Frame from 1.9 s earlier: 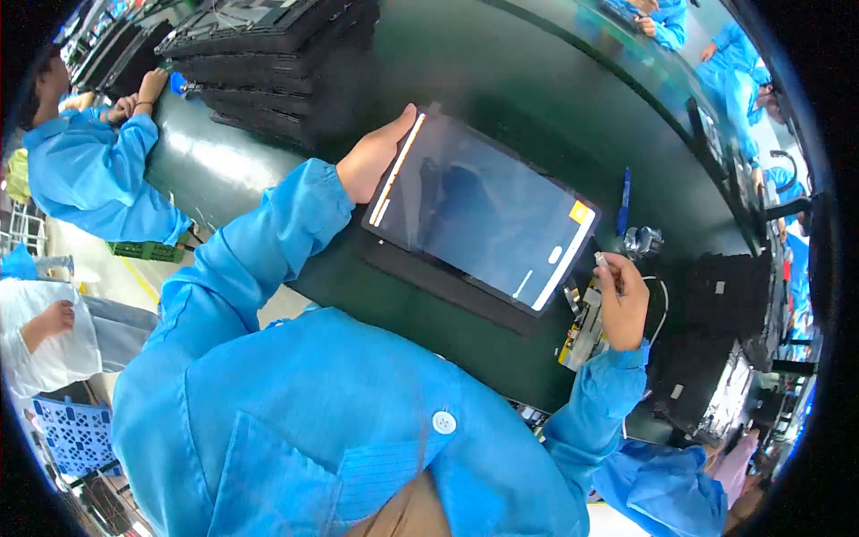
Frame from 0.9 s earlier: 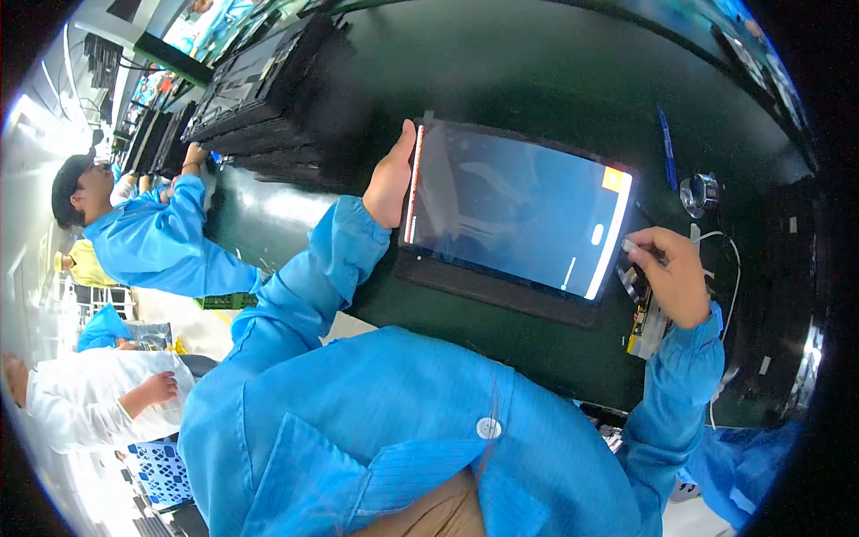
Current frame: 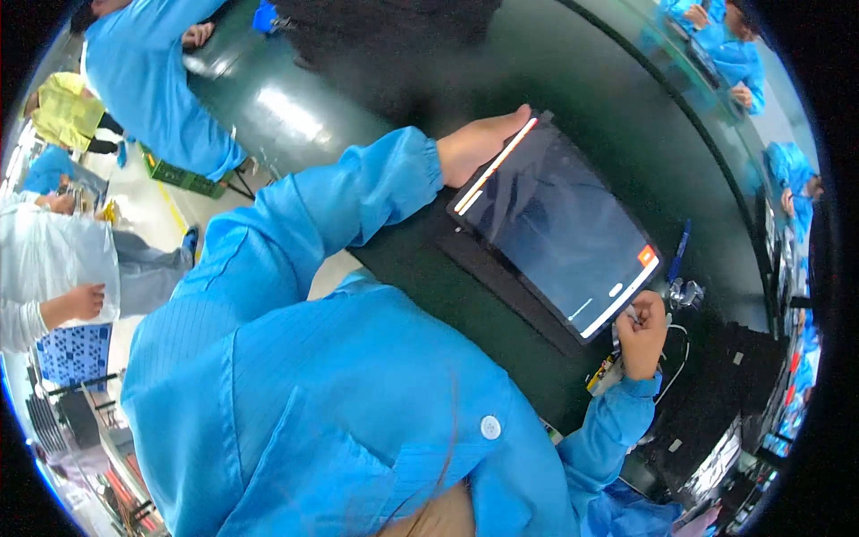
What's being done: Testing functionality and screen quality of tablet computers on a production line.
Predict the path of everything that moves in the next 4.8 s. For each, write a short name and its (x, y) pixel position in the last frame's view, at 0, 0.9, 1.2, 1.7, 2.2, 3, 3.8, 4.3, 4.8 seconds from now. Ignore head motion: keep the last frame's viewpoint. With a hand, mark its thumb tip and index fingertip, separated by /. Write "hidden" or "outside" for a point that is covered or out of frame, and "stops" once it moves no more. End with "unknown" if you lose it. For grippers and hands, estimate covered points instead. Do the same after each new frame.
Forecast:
tablet with protective film: (557, 226) (555, 224) (554, 223) (554, 219) (555, 223) (559, 225) (562, 233) (536, 324) (548, 256)
white and yellow test board: (604, 373) (604, 373) (604, 373) (604, 373) (604, 373) (630, 353) (619, 370) stops
left hand: (524, 111)/(546, 151) (523, 110)/(543, 146) (527, 109)/(546, 147) (520, 105)/(534, 141) (523, 109)/(537, 138) (517, 107)/(533, 137) (548, 164)/(555, 140) (507, 321)/(546, 327) (469, 216)/(497, 219)
right hand: (623, 316)/(632, 302) (656, 299)/(707, 280) (601, 321)/(669, 272) (655, 344)/(656, 339) (658, 340)/(657, 341) (623, 352)/(631, 351) (625, 347)/(638, 336) (663, 355)/(655, 332) (616, 325)/(651, 291)

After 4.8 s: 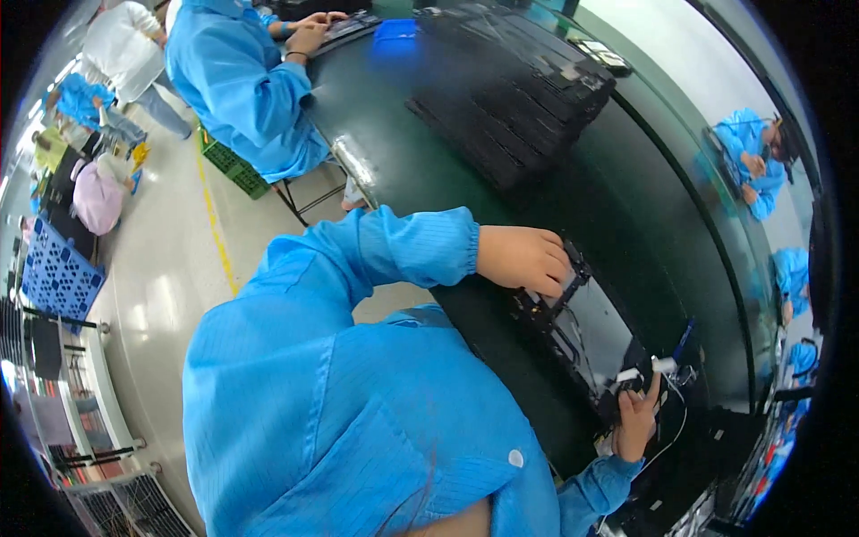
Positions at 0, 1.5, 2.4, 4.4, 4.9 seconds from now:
tablet with protective film: (591, 329) (605, 269) (632, 234) (593, 129) (593, 129)
tablet with protective film: hidden hidden hidden (714, 176) (603, 344)
blue pen: (682, 341) (667, 364) (700, 359) hidden hidden
black foam pad: hidden hidden hidden (675, 176) (559, 363)
left hand: (536, 286)/(559, 293) (596, 320)/(617, 313) (625, 279)/(638, 278) (624, 93)/(632, 56) (565, 287)/(562, 287)
right hand: (624, 395)/(654, 372) (641, 329)/(643, 339) (703, 340)/(709, 334) (729, 325)/(749, 308) (637, 421)/(644, 405)

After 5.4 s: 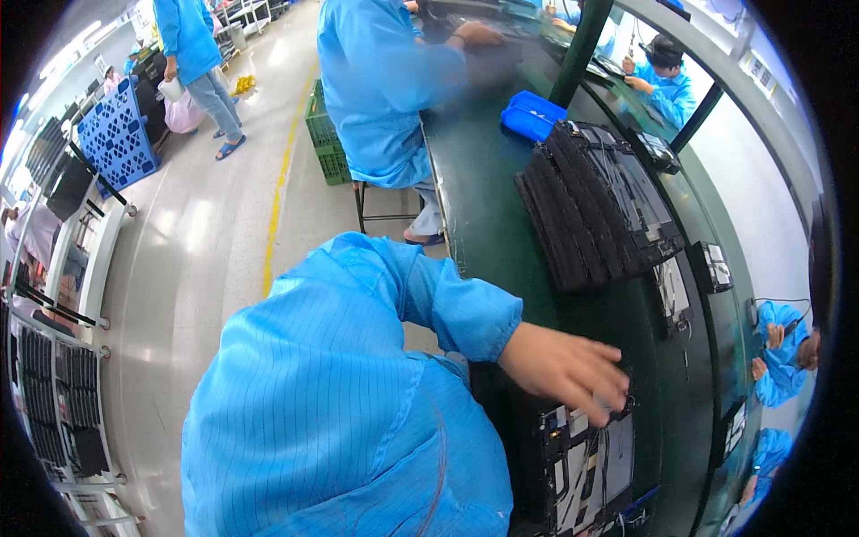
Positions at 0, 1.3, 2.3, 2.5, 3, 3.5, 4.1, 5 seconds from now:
tablet with protective film: (588, 463) (580, 453) (558, 449) (570, 408) stops
white and yellow test board: hidden hidden hidden hidden hidden outside outside (557, 536)
left hand: (573, 405)/(598, 414) (584, 429)/(598, 426) (577, 412)/(571, 389) (534, 505)/(550, 497) (548, 506)/(548, 505) (568, 524)/(581, 520) (557, 521)/(560, 516) (556, 520)/(557, 515)
right hand: outside/(575, 535) (607, 516)/(615, 497) (582, 526)/(586, 520) (588, 522)/(588, 520) (593, 524)/(588, 526) (579, 533)/(585, 522) (572, 533)/(570, 531) (561, 530)/(567, 529)

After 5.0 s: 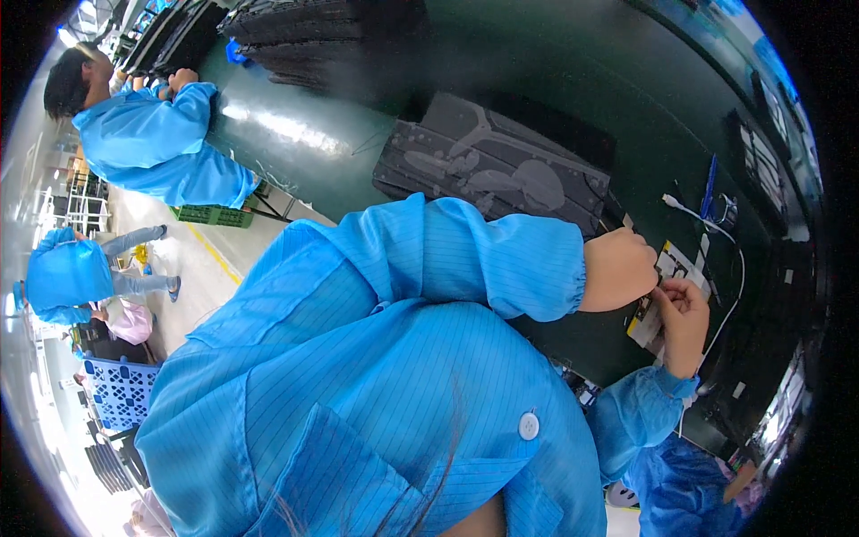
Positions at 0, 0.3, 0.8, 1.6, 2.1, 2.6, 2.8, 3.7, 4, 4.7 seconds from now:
tablet with protective film: (497, 169) (497, 169) (497, 169) (497, 169) (497, 169) (502, 182) (516, 197) (510, 167) stops
left hand: (634, 289)/(632, 283) (633, 291)/(631, 285) (634, 289)/(630, 283) (636, 291)/(631, 285) (630, 277)/(642, 256) (527, 137)/(536, 90) (540, 157)/(539, 108) (641, 293)/(635, 289) stops

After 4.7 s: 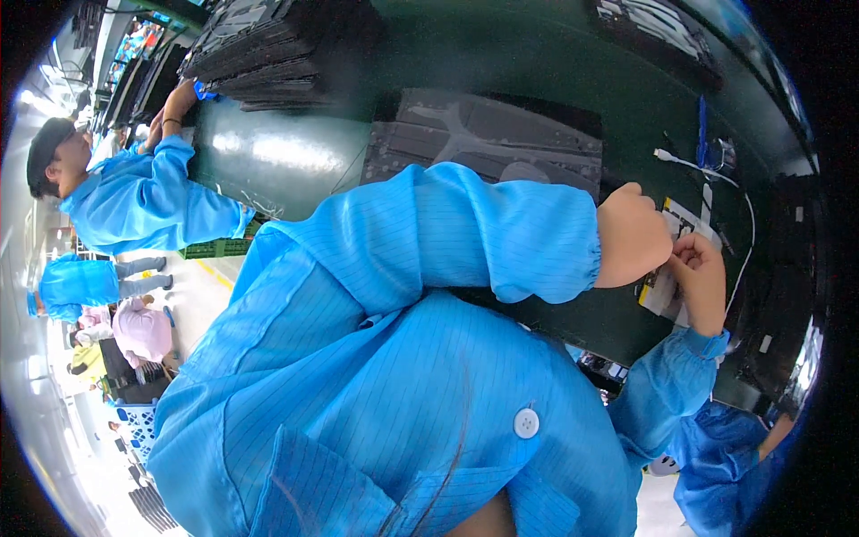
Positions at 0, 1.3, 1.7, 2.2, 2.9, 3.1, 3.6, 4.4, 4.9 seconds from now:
tablet with protective film: (486, 152) (486, 152) (486, 152) (486, 152) (486, 152) (486, 152) (486, 152) (486, 152) (498, 186)
left hand: (644, 258)/(638, 252) (645, 256)/(638, 250) (658, 247)/(639, 219) (611, 196)/(614, 158) (650, 224)/(645, 218) (647, 234)/(642, 225) (643, 235)/(638, 227) (653, 231)/(645, 219) (406, 151)/(395, 117)
right hand: (665, 253)/(672, 252) (665, 253)/(675, 252) (655, 216)/(662, 200) (675, 229)/(670, 208) (664, 237)/(672, 224) (673, 235)/(676, 225) (676, 232)/(675, 227) (665, 235)/(671, 230) (704, 221)/(701, 215)

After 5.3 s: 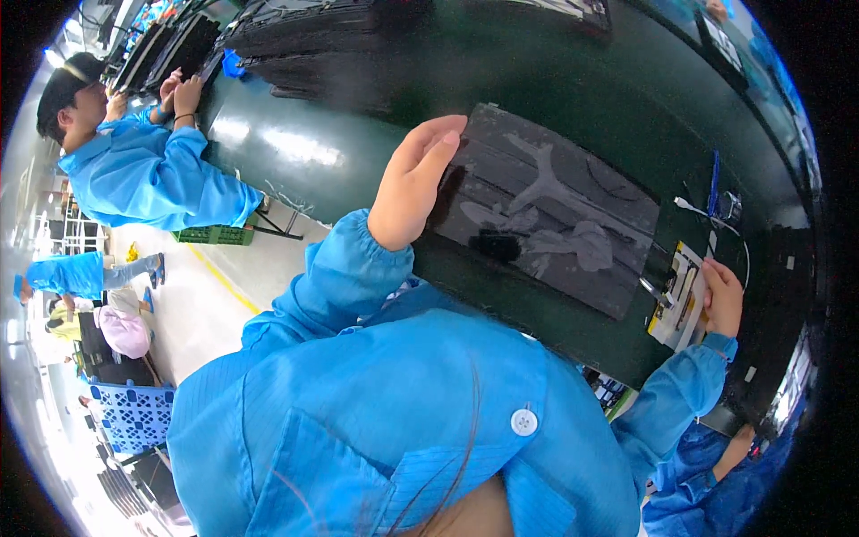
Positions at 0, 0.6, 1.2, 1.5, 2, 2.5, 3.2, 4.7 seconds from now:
tablet with protective film: (544, 211) (551, 198) (534, 196) (535, 194) (533, 191) (520, 185) (542, 179) (537, 188)
left hand: (449, 136)/(461, 123) (500, 73)/(533, 112) (518, 74)/(548, 112) (519, 76)/(545, 110) (520, 74)/(551, 109) (543, 123)/(553, 114) (512, 108)/(514, 89) (553, 144)/(525, 107)
right hand: (707, 265)/(704, 262) (696, 277)/(715, 266) (531, 273)/(564, 248) (533, 272)/(551, 263) (564, 94)/(577, 90) (513, 158)/(502, 144) (598, 248)/(589, 219) (587, 182)/(603, 180)

